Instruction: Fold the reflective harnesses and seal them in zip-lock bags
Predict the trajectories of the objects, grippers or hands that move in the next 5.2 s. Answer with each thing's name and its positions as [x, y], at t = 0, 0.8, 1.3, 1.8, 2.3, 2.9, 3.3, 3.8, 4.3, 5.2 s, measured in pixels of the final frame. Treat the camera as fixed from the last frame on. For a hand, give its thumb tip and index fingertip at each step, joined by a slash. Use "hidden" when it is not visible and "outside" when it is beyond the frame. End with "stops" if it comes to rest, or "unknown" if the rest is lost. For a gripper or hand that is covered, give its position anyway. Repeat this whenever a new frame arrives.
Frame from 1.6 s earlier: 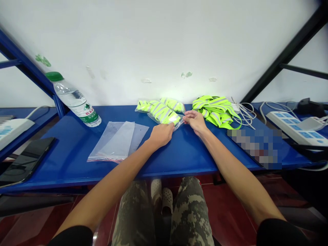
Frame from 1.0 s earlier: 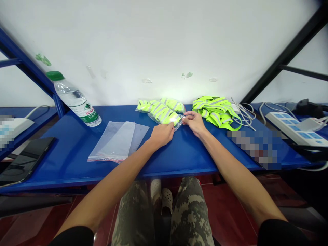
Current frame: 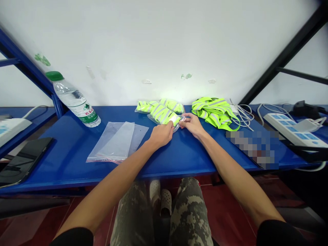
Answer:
left hand: [173, 128]/[171, 128] [171, 127]/[171, 126] [172, 129]/[171, 126] [170, 126]/[170, 125] [171, 121]/[166, 103] [172, 119]/[167, 105] [173, 119]/[165, 103] [173, 118]/[162, 102] [175, 121]/[166, 105] [152, 106]/[155, 114]
right hand: [178, 123]/[181, 116] [175, 128]/[177, 113] [173, 129]/[174, 127] [173, 128]/[172, 125] [178, 122]/[175, 116] [179, 124]/[178, 121] [179, 124]/[179, 124] [178, 122]/[180, 124] [179, 120]/[180, 124] [181, 114]/[181, 118]

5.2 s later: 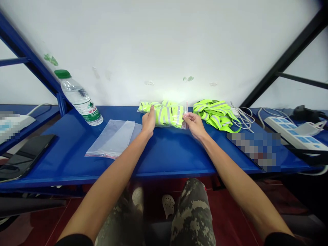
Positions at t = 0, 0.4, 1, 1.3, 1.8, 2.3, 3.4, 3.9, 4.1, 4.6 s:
bagged neon reflective harness: [169, 115] [170, 121] [173, 113] [172, 108] [169, 108] [168, 107] [161, 110] [167, 93] [168, 88] [167, 95]
stack of clear zip-lock bags: [115, 139] [115, 139] [115, 139] [115, 139] [115, 139] [115, 139] [110, 138] [131, 144] [141, 141] [156, 140]
left hand: [155, 105]/[157, 114] [165, 108]/[161, 111] [164, 112]/[162, 117] [164, 107]/[161, 109] [166, 105]/[162, 110] [165, 105]/[162, 111] [150, 132]/[148, 124] [156, 130]/[162, 128] [157, 132]/[164, 130] [170, 126]/[166, 123]
right hand: [183, 113]/[183, 117] [174, 114]/[176, 114] [175, 114]/[178, 116] [174, 113]/[179, 108] [172, 109]/[178, 110] [173, 108]/[178, 110] [173, 121]/[168, 116] [187, 104]/[182, 98] [182, 103]/[179, 95] [177, 107]/[174, 100]

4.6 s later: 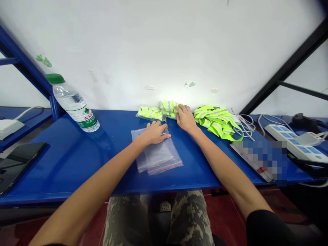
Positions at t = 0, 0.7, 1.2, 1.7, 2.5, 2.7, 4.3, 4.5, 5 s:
stack of clear zip-lock bags: [156, 152] [173, 142] [170, 147] stops
neon reflective harness with black buckles: [213, 118] [218, 118] [188, 112] [179, 120] [178, 120] [171, 121] [176, 119] [174, 119] [176, 118]
left hand: [170, 135]/[166, 131] [178, 131]/[172, 128] [180, 131]/[177, 114] [172, 116]/[173, 114] [160, 110]/[163, 109] [156, 108]/[159, 106] [178, 115]/[170, 109] [175, 118]/[167, 111] [176, 118]/[169, 112]
right hand: [177, 115]/[175, 107] [199, 118]/[197, 112] [188, 120]/[183, 116] [175, 129]/[174, 110] [193, 115]/[194, 110] [195, 124]/[192, 119] [181, 122]/[180, 115] [185, 116]/[180, 116] [180, 127]/[182, 123]

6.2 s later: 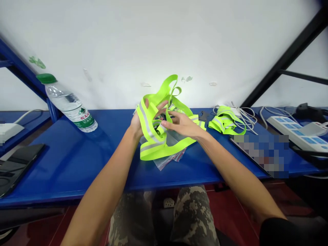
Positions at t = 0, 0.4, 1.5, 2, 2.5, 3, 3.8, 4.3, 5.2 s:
neon reflective harness with black buckles: [165, 123] [176, 117] [175, 131] [170, 131] [169, 126] [173, 123] [171, 132] [169, 132] [170, 129]
right hand: [164, 122]/[163, 117] [207, 74]/[205, 67] [176, 121]/[177, 110] [179, 127]/[183, 130] [170, 116]/[172, 104] [190, 107]/[192, 104] [171, 120]/[176, 117] [172, 110]/[174, 106] [182, 119]/[176, 101]

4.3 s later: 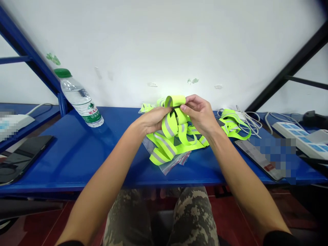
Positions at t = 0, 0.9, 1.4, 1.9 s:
neon reflective harness with black buckles: [175, 129] [176, 127] [188, 107] [169, 128]
left hand: [180, 107]/[183, 112] [176, 95]/[173, 82] [148, 69]/[135, 61] [143, 77]/[136, 73]
right hand: [180, 107]/[181, 104] [188, 117]/[183, 100] [210, 90]/[210, 85] [187, 123]/[181, 114]

